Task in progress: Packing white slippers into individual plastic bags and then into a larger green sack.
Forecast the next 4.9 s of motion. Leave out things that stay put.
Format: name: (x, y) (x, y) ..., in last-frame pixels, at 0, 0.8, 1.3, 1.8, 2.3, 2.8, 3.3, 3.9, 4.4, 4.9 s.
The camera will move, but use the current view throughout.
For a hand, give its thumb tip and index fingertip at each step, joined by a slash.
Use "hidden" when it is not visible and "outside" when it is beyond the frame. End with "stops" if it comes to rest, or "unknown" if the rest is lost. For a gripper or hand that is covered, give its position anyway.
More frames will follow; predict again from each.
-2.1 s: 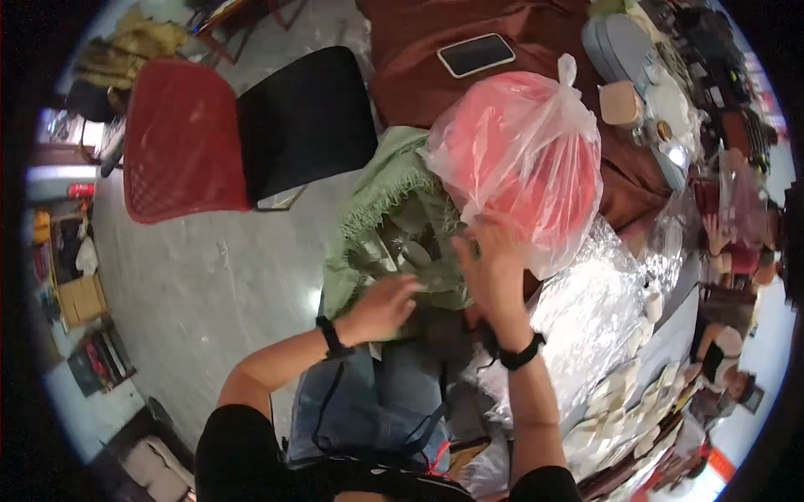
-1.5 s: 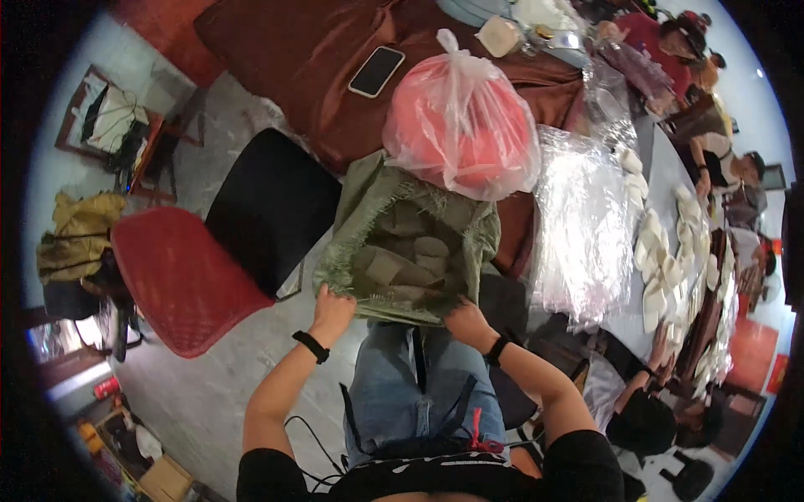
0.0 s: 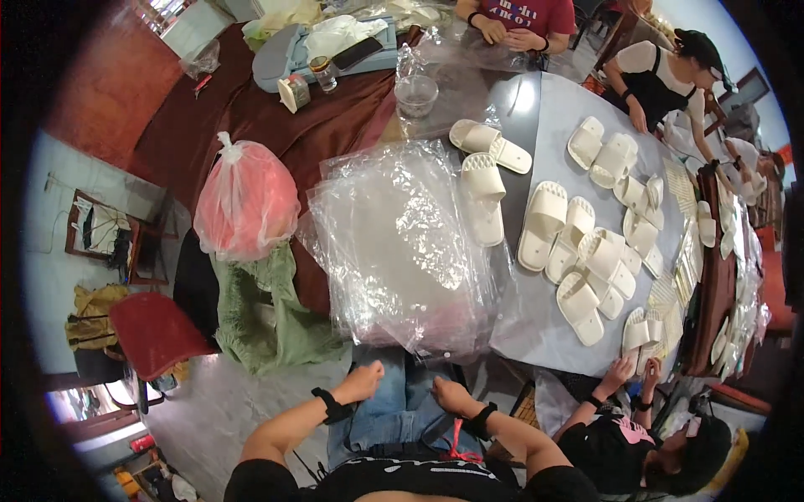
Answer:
pair of white slippers: (555, 231) (555, 231) (555, 231) (555, 231) (555, 231) (555, 231) (555, 231) (548, 214) (562, 220) (434, 378)
left hand: (380, 384)/(381, 380) (382, 401)/(381, 398) (379, 401)/(375, 395) (341, 409)/(340, 411) (333, 373)/(331, 374) (347, 368)/(347, 367) (359, 354)/(359, 347) (396, 321)/(397, 303) (396, 324)/(391, 301) (389, 324)/(395, 304)
right hand: (432, 392)/(435, 387) (430, 391)/(428, 386) (422, 404)/(424, 399) (421, 401)/(419, 383) (424, 329)/(415, 307) (407, 325)/(413, 304) (358, 398)/(351, 380) (537, 203)/(543, 201) (560, 235)/(555, 221) (448, 402)/(435, 385)

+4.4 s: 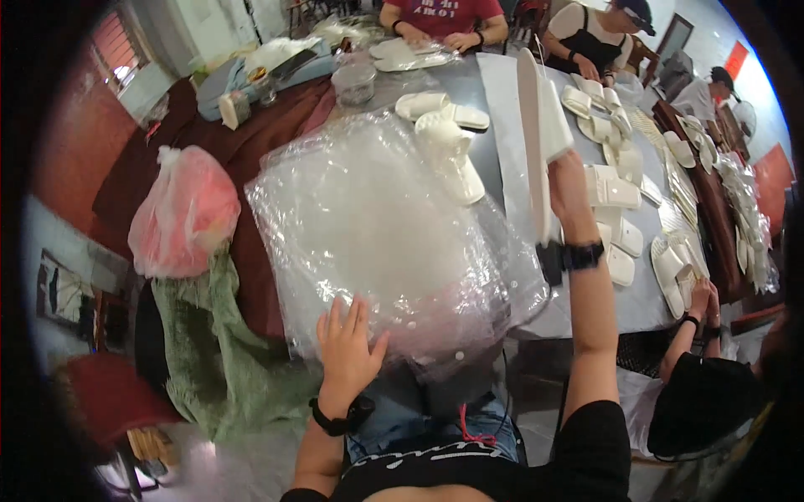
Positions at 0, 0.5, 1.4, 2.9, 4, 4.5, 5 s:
pair of white slippers: (543, 136) (452, 388) (449, 348) (442, 247) hidden hidden hidden
clear plastic bag: (383, 238) (369, 239) (386, 265) (472, 231) hidden hidden hidden
left hand: (380, 334)/(366, 302) (370, 335)/(372, 304) (405, 344)/(418, 317) (307, 345)/(246, 317) (334, 360)/(316, 340) (380, 338)/(357, 310) (385, 331)/(364, 302)
right hand: (548, 152)/(537, 141) (483, 419)/(456, 397) (441, 368)/(446, 353) (489, 270)/(491, 245) unknown

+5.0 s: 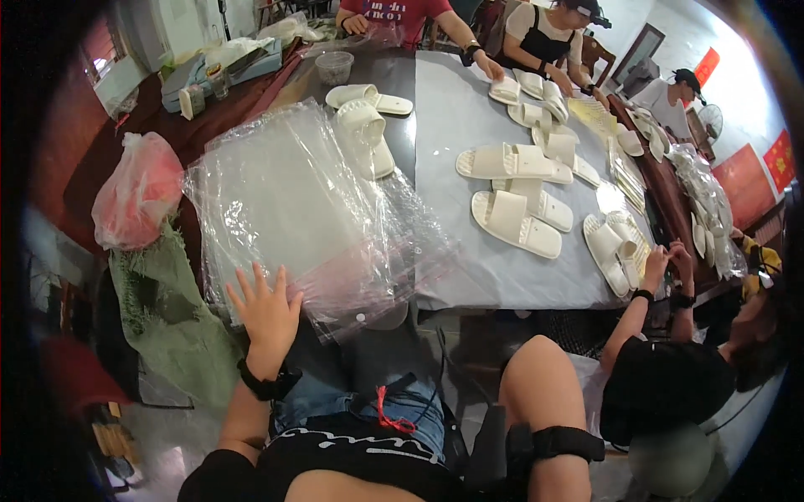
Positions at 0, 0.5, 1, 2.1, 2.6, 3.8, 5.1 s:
green woven sack: (170, 314) (170, 314) (170, 314) (170, 314) (170, 314) (170, 314) (196, 340)
pair of white slippers: (515, 193) (515, 193) (515, 193) (368, 305) (370, 315) (297, 216) (113, 326)
clear plastic bag: (286, 216) (286, 216) (286, 216) (286, 216) (282, 213) (305, 233) (153, 310)
left hand: (297, 296)/(279, 267) (301, 289)/(284, 261) (309, 288)/(304, 269) (321, 303)/(310, 274) (287, 295)/(284, 263) (306, 331)/(303, 296) (205, 381)/(194, 380)

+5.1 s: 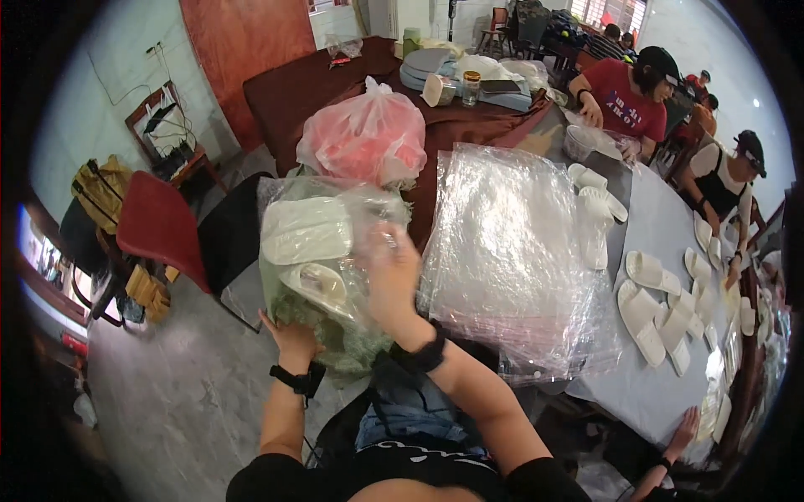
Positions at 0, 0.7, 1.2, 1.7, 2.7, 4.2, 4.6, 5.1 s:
green woven sack: (329, 295) (343, 269) stops
pair of white slippers: (647, 299) (647, 299) (647, 299) (647, 299) (625, 294) (619, 338) (569, 358) (533, 381)
left hand: (320, 337)/(307, 328) (380, 314)/(378, 304) (476, 316)/(476, 299) (481, 323)/(482, 303) (356, 350)/(376, 291) (234, 402)/(242, 415) (475, 329)/(487, 308) (472, 330)/(481, 308)
right hand: (370, 242)/(374, 223) (441, 349)/(453, 318) unknown

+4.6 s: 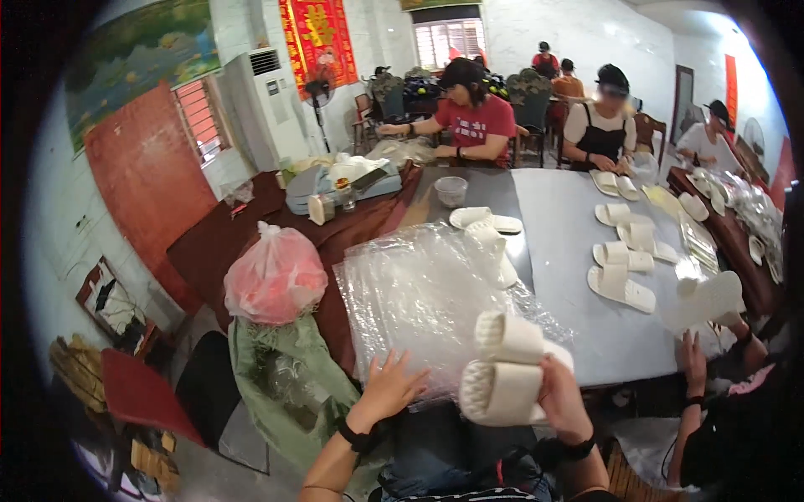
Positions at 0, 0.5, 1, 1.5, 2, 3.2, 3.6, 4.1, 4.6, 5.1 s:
green woven sack: (295, 389) (295, 389) (295, 389) (295, 389) (295, 389) (295, 389) (295, 389) (295, 389) (302, 374) (308, 398)
pair of white slippers: (513, 370) (490, 405) (497, 410) (491, 423) (497, 382) (438, 351) (440, 350) (450, 381) (268, 393) hidden
clear plastic bag: (421, 307) (421, 307) (421, 307) (433, 310) (443, 324) (443, 364) (448, 366) (462, 392) (280, 400) hidden
left hand: (425, 388)/(429, 368) (434, 391)/(433, 370) (442, 392)/(436, 369) (424, 376)/(421, 357) (456, 391)/(456, 370) (436, 409)/(446, 404) (443, 393)/(453, 396) (361, 414)/(354, 400) (297, 440)/(275, 424) (323, 450)/(292, 429)
right hand: (543, 362)/(538, 359) (508, 396)/(499, 395) (510, 396)/(503, 400) (508, 401)/(502, 408) (509, 387)/(495, 377) (442, 390)/(431, 371) (483, 458)/(526, 416) (501, 383)/(501, 367) (307, 402)/(303, 377) outside

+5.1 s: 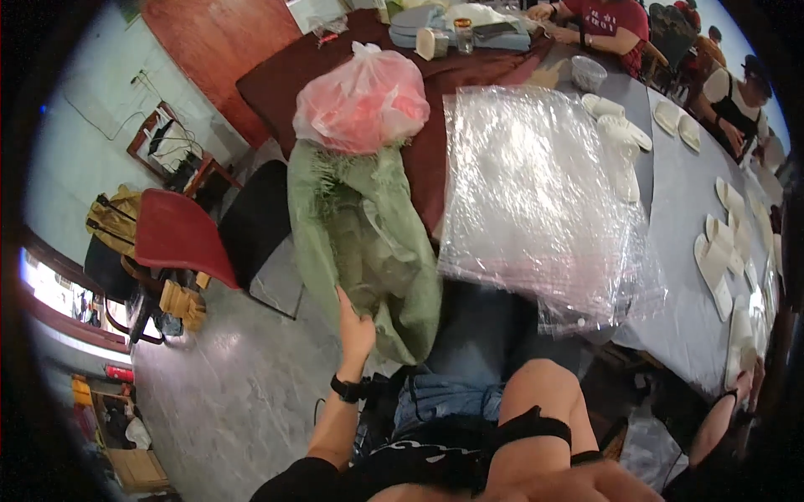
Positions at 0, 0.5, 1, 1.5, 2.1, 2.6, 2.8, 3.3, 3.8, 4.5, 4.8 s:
green woven sack: (364, 251) (370, 247) (370, 247) (370, 247) (370, 247) (370, 247) (377, 241) stops
white slipper: (714, 274) (714, 274) (714, 274) (714, 274) (714, 274) (714, 274) (714, 274) (714, 274) (714, 274) (703, 272) (658, 289)
white slipper: (725, 245) (725, 245) (725, 245) (725, 245) (725, 245) (725, 245) (725, 245) (725, 245) (725, 245) (725, 245) (695, 240)
left hand: (361, 316)/(333, 285) (390, 308)/(353, 269) (427, 323)/(407, 278) (438, 330)/(421, 286) (460, 341)/(454, 296) (432, 292)/(391, 263) (449, 311)/(431, 319) (471, 302)/(460, 287) (458, 286)/(456, 261) (516, 283)/(519, 258) (509, 285)/(513, 258)

